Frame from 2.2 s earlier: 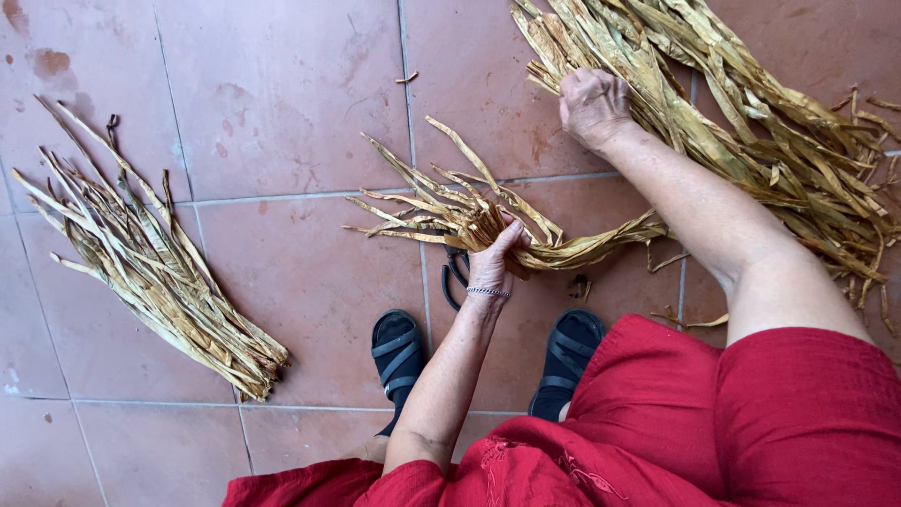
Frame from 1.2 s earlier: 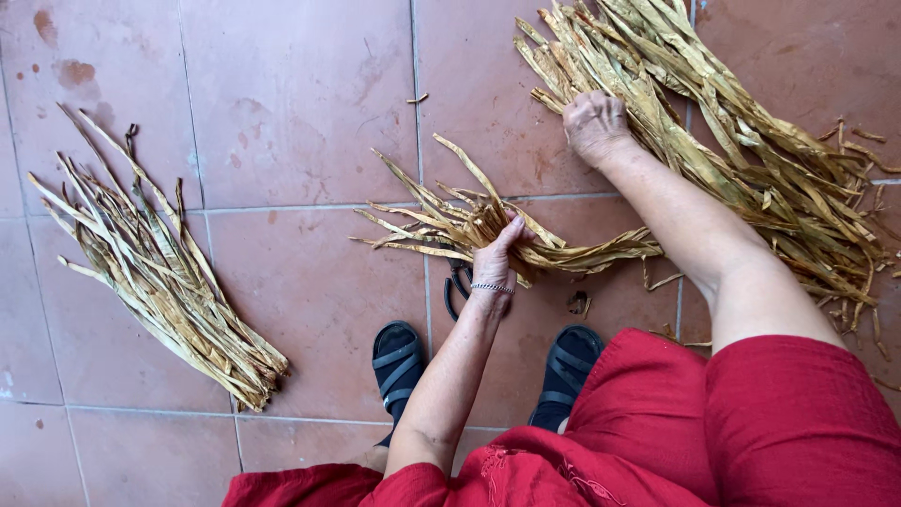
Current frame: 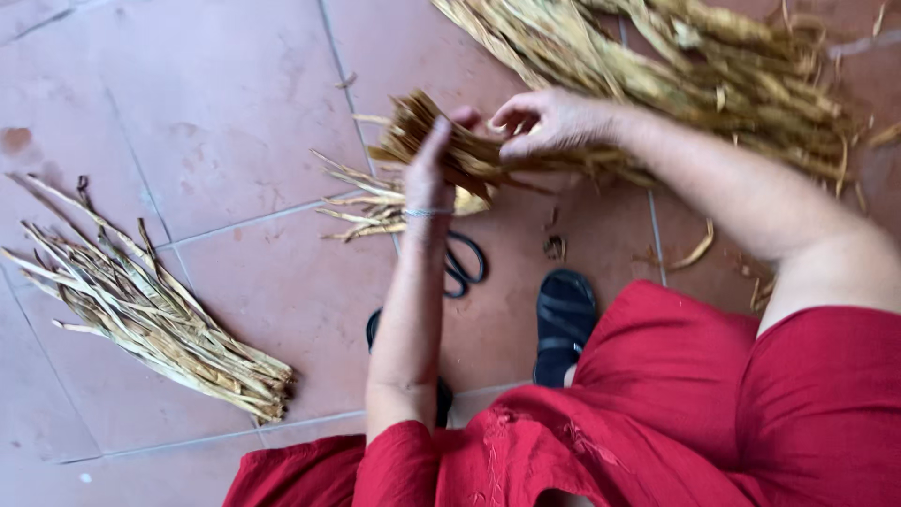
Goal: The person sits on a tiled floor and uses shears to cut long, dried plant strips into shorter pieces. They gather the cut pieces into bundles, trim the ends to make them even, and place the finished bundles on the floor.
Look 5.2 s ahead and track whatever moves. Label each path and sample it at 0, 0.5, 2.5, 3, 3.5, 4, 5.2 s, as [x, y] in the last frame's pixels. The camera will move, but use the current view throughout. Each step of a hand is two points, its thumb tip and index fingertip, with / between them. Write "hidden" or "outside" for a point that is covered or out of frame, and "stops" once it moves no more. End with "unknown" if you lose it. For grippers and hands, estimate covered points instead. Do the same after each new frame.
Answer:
bundle of dried plant strips: [453, 152] [299, 68] [215, 341] [224, 322] [199, 308] hidden hidden
left hand: [441, 120]/[464, 112] outside [229, 313]/[195, 305] [237, 270]/[194, 274] [241, 297]/[230, 295] [418, 165]/[410, 144] [462, 137]/[469, 128]
right hand: [509, 151]/[499, 121] [629, 184]/[619, 165] unknown

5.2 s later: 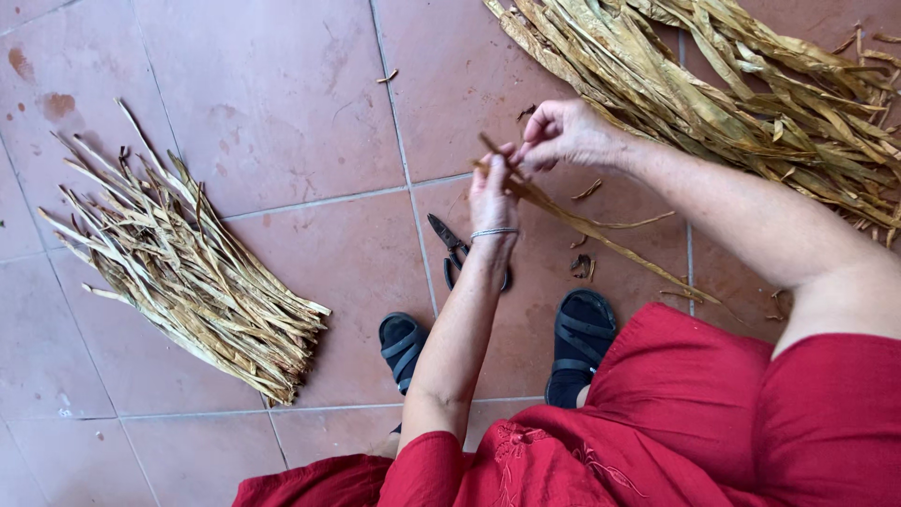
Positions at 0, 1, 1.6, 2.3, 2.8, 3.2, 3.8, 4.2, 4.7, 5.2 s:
black metal shears: [456, 251] [456, 251] [456, 251] [456, 251] [456, 251] [446, 243] [482, 173] [529, 166] [563, 197] [553, 200]
bundle of dried plant strips: [563, 214] [560, 198] [550, 186] [554, 230] [551, 245] [541, 281] [506, 264] [529, 248] [542, 233] [533, 232]
left hand: [496, 157]/[503, 149] [495, 167]/[491, 156] [477, 166]/[476, 161] [477, 190]/[487, 179] [473, 207]/[486, 203] [474, 258]/[481, 254] [444, 249]/[435, 241] [466, 214]/[462, 203] [485, 190]/[478, 176] [486, 191]/[481, 181]
right hand: [531, 156]/[535, 142] [547, 160]/[537, 159] [543, 177]/[535, 173] [538, 218]/[535, 224] [537, 184]/[541, 176] [463, 250]/[461, 240] [486, 183]/[456, 165] [521, 157]/[524, 144] [555, 210]/[535, 176] [532, 213]/[525, 189]

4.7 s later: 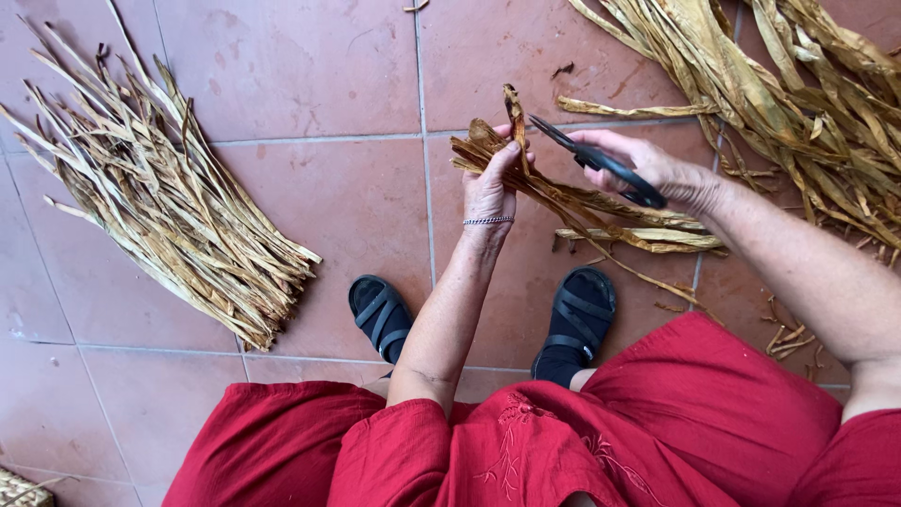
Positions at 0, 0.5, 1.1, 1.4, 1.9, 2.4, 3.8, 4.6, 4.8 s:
black metal shears: [598, 162] [586, 164] [575, 163] [587, 144] [600, 154] [586, 164] [587, 95] [571, 150] [574, 153]
left hand: [512, 145]/[505, 129] [512, 147]/[507, 135] [512, 150]/[499, 141] [514, 149]/[502, 140] [495, 145]/[499, 128] [504, 152]/[510, 129] [527, 143]/[534, 131] [517, 132]/[518, 127] [509, 132]/[512, 124]
right hand: [588, 174]/[567, 137] [561, 175]/[554, 149] [554, 177]/[557, 153] [560, 143]/[566, 145] [580, 141]/[555, 159] [566, 150]/[549, 169] [560, 114]/[561, 76] [542, 164]/[544, 148] [546, 162]/[537, 135]

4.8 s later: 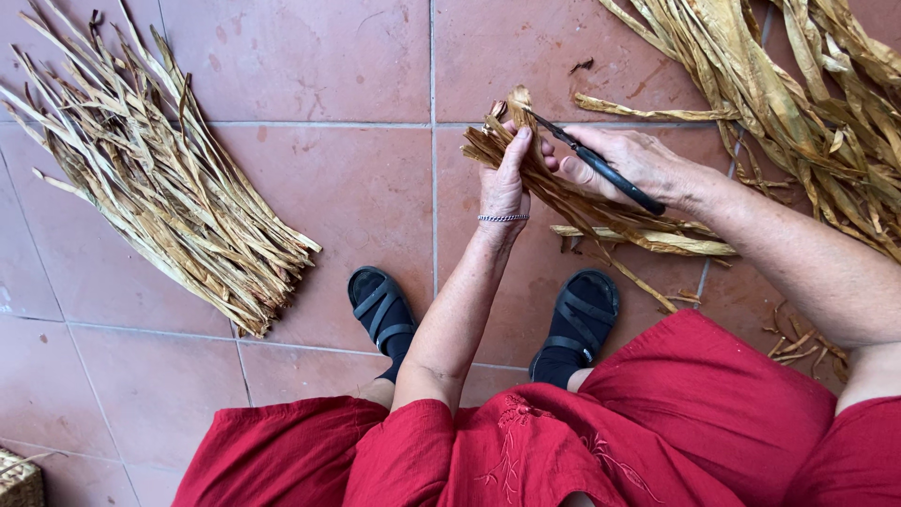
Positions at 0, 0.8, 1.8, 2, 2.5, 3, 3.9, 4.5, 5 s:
black metal shears: [593, 161] [598, 168] [653, 74] [650, 98] [606, 127] [613, 103] [593, 103] stops
bundle of dried plant strips: [572, 201] [575, 210] [589, 234] [591, 238] [588, 208] [592, 233] [593, 207] [587, 198] [582, 190]
left hand: [524, 131]/[527, 123] [529, 134]/[530, 127] [512, 164]/[519, 169] [537, 170]/[530, 161] [532, 139]/[538, 130] [513, 166]/[530, 162] [507, 130]/[529, 122] [501, 131]/[516, 125] [521, 125]/[526, 108]
right hand: [563, 167]/[553, 138] [557, 167]/[550, 147] [627, 90]/[638, 60] [629, 97]/[637, 83] [579, 153]/[581, 122] [584, 129]/[587, 80] [614, 44]/[619, 46] [598, 104]/[601, 89] [571, 144]/[570, 140]

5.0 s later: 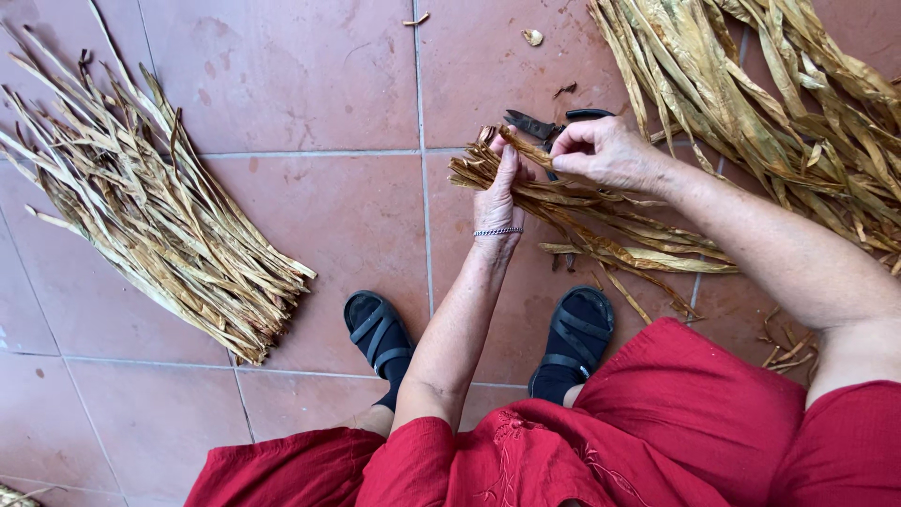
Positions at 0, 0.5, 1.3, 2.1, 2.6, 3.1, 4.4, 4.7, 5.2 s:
bundle of dried plant strips: [570, 208] [578, 211] [593, 214] [589, 210] [589, 209] [595, 210] [603, 218] [581, 207] [576, 201]
left hand: [507, 147]/[511, 130] [508, 150]/[506, 150] [516, 151]/[514, 142] [516, 147]/[534, 144] [517, 147]/[521, 133] [546, 151]/[539, 136] [540, 159]/[533, 148] [514, 150]/[503, 130] [500, 143]/[496, 129]
right hand: [557, 164]/[556, 159] [604, 96]/[616, 82] [660, 59]/[665, 52] [620, 105]/[626, 100] [652, 136]/[657, 126] [573, 165]/[572, 151] [668, 40]/[669, 37] [627, 147]/[633, 140] [619, 171]/[622, 159]

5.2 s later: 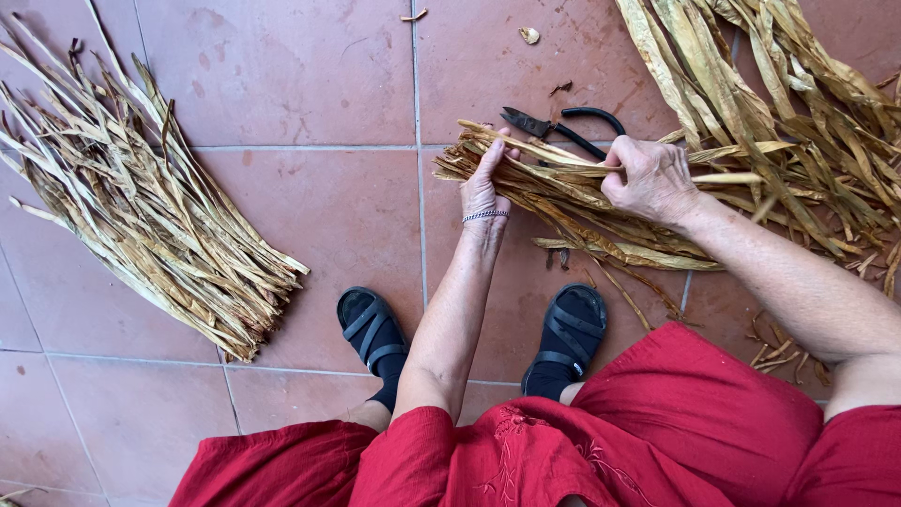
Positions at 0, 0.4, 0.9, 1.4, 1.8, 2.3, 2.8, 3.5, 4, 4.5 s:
bundle of dried plant strips: [570, 201] [574, 206] [570, 201] [576, 206] [580, 238] [475, 140] [312, 94] [408, 40] [306, 107] [272, 129]
left hand: [496, 143]/[492, 129] [498, 147]/[502, 141] [514, 147]/[518, 142] [514, 152]/[534, 146] [499, 182]/[508, 170] [213, 137]/[221, 74] outside outside unknown
right hand: [612, 172]/[615, 161] [585, 151]/[584, 146] [559, 154]/[556, 152] [591, 164]/[590, 159] [703, 159]/[706, 134] [711, 167]/[720, 168] [601, 225]/[609, 223] [489, 39]/[497, 27] outside [398, 100]/[406, 97]

